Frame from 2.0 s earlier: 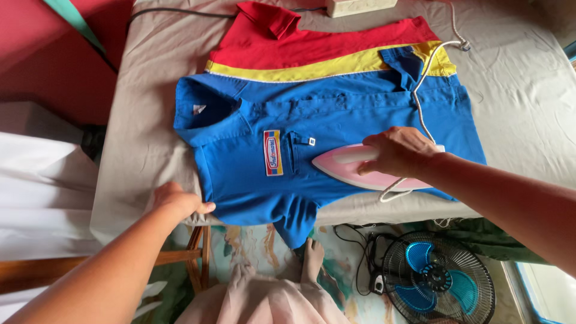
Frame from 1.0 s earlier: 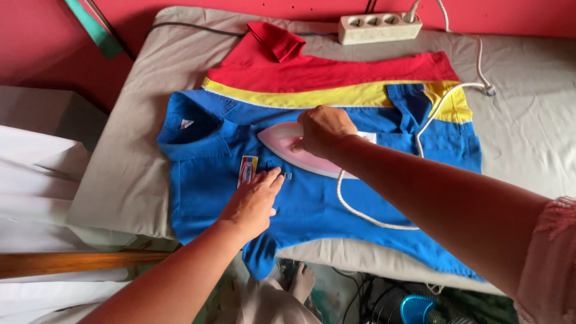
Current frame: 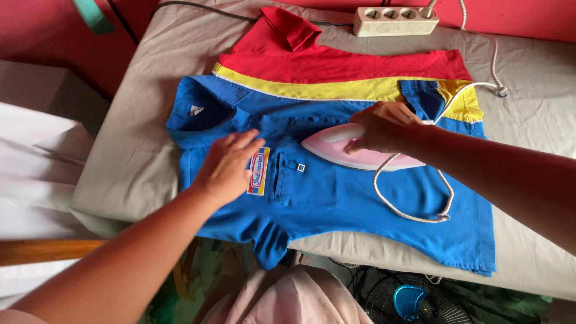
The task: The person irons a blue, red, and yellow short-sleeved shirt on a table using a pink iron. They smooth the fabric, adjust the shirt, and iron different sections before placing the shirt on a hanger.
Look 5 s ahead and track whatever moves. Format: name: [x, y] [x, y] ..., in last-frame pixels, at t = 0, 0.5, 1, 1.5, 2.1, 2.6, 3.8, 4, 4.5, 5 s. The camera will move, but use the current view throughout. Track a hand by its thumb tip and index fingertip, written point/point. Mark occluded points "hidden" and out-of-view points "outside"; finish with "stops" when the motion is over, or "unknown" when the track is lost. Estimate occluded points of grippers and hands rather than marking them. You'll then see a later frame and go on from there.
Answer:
pink and white iron: [362, 148] [340, 157] [319, 186] [268, 172] [245, 186] [254, 197] [247, 199] [247, 201] [252, 202] [247, 200]
blue, red and yellow short-sleeved shirt: [331, 131] [331, 131] [334, 139] [337, 139] [335, 134] [346, 145] [340, 151] [336, 140] stops
left hand: [248, 176]/[257, 147] [222, 167]/[234, 136] [220, 130]/[209, 133] [224, 127]/[214, 123] [233, 117]/[220, 118] [241, 125]/[234, 121] [222, 139]/[218, 132] [214, 182]/[217, 155] [203, 191]/[209, 152] [200, 196]/[206, 153]
right hand: [346, 158]/[350, 137] [326, 163]/[333, 143] [306, 147]/[314, 161] [261, 124]/[280, 135] [251, 141]/[272, 155] [258, 151]/[274, 165] [237, 160]/[252, 170] [234, 161]/[249, 167] [232, 161]/[248, 169] [222, 163]/[240, 170]

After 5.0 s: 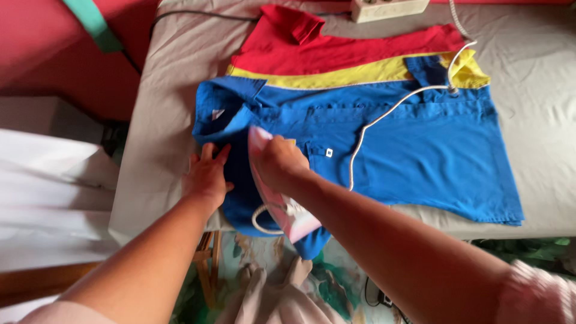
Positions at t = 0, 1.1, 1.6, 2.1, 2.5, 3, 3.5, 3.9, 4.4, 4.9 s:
pink and white iron: [282, 186] [366, 189] [420, 142] [329, 121] [350, 122] [369, 125] [350, 127] [347, 123] [353, 117] [341, 117]
left hand: [229, 191]/[230, 148] [230, 189]/[229, 146] [283, 161]/[267, 129] [295, 172]/[255, 125] [292, 171]/[250, 125] [276, 177]/[247, 130] [275, 183]/[267, 121] [276, 178]/[249, 123] [231, 121]/[220, 98] [224, 120]/[216, 122]
right hand: [254, 153]/[270, 159] [340, 187]/[356, 176] [404, 138]/[409, 135] [312, 130]/[304, 109] [333, 131]/[332, 112] [352, 139]/[352, 121] [329, 134]/[326, 99] [329, 124]/[336, 106] [338, 116]/[346, 100] [326, 119]/[333, 103]

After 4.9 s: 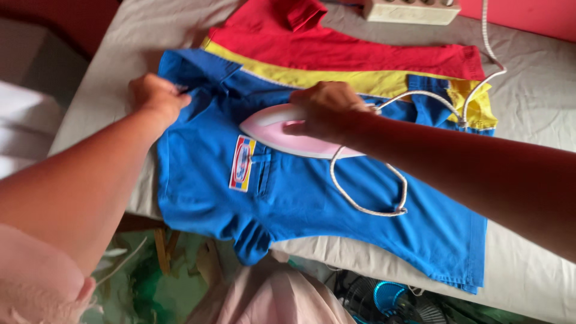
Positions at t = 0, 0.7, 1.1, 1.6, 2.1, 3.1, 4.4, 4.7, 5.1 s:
pink and white iron: [303, 131] [370, 158] [331, 148] [435, 184] [370, 178] [326, 155] [382, 176] [435, 196] [438, 205]
left hand: [188, 99]/[178, 99] [246, 155]/[236, 120] [244, 169]/[232, 114] [277, 167]/[287, 140] [284, 211]/[295, 188] [235, 181]/[236, 137] [204, 190]/[199, 119] [213, 179]/[210, 110] [302, 211]/[314, 150]
right hand: [284, 131]/[299, 112] [354, 160]/[371, 142] [308, 142]/[327, 126] [414, 171]/[437, 157] [350, 161]/[370, 153] [308, 158]/[327, 138] [366, 174]/[387, 160] [417, 188]/[439, 175] [424, 191]/[443, 185]

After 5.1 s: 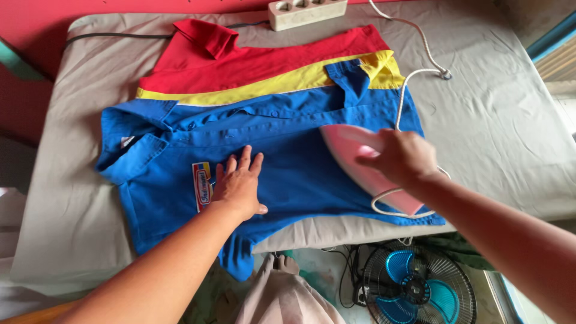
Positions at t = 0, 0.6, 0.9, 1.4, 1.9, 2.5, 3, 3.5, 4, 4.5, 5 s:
pink and white iron: [375, 167] [402, 187] [376, 164] [311, 157] [313, 175] [174, 194] [169, 216] [179, 220] [278, 219] [398, 151] [455, 197]
left hand: [265, 212]/[260, 155] [228, 229]/[205, 174] [183, 252]/[168, 194] [169, 236]/[160, 199] [164, 229]/[152, 196] [123, 177]/[136, 157] [144, 213]/[130, 167] [145, 231]/[138, 191] [144, 215]/[142, 190] [256, 271]/[253, 246] [251, 254]/[253, 251]
right hand: [358, 159]/[375, 150] [390, 183]/[410, 171] [356, 156]/[382, 147] [288, 153]/[313, 140] [290, 163]/[313, 152] [152, 172]/[176, 167] [155, 207]/[176, 189] [163, 208]/[181, 194] [268, 223]/[283, 203] [395, 155]/[408, 134] [449, 197]/[465, 186]

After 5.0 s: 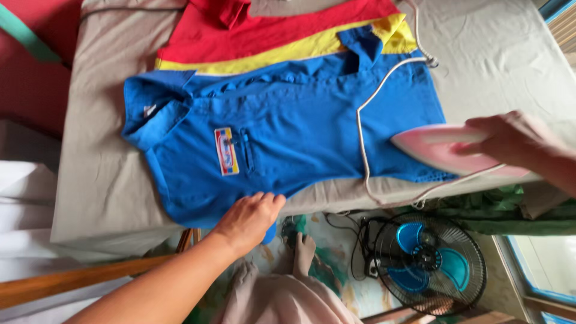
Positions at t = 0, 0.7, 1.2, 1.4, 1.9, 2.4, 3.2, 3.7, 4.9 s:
pink and white iron: [461, 149] [390, 151] [330, 156] [372, 152] [346, 166] [469, 115] [531, 1] [519, 10] [519, 10]
left hand: [272, 212]/[274, 209] [257, 215]/[270, 201] [253, 215]/[261, 208] [251, 201]/[252, 183] [230, 200]/[212, 163] [233, 202]/[217, 166] [229, 169]/[221, 163] [215, 164]/[194, 143] [168, 181]/[165, 187]
right hand: [455, 150]/[469, 139] [380, 157]/[376, 131] [330, 163]/[320, 141] [369, 163]/[362, 140] [340, 171]/[343, 157] [454, 108]/[468, 100] [514, 22]/[528, 19] [499, 114]/[493, 118] [439, 129]/[447, 149]

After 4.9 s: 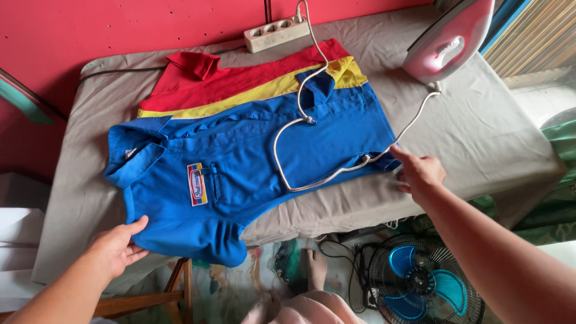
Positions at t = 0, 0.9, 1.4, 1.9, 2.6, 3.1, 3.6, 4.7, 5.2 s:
left hand: [147, 218]/[146, 224] [152, 246]/[144, 252] [238, 151]/[239, 134] [254, 134]/[253, 128] [273, 128]/[275, 123] [279, 133]/[278, 129] [227, 154]/[228, 142] [185, 157]/[188, 146] [181, 157]/[182, 156]
right hand: [393, 149]/[405, 166] [423, 191]/[420, 179] [356, 123]/[345, 101] [337, 111]/[332, 98] [397, 83]/[384, 82] [358, 123]/[352, 117] [346, 121]/[330, 109] [369, 139]/[374, 134] [384, 133]/[377, 115]

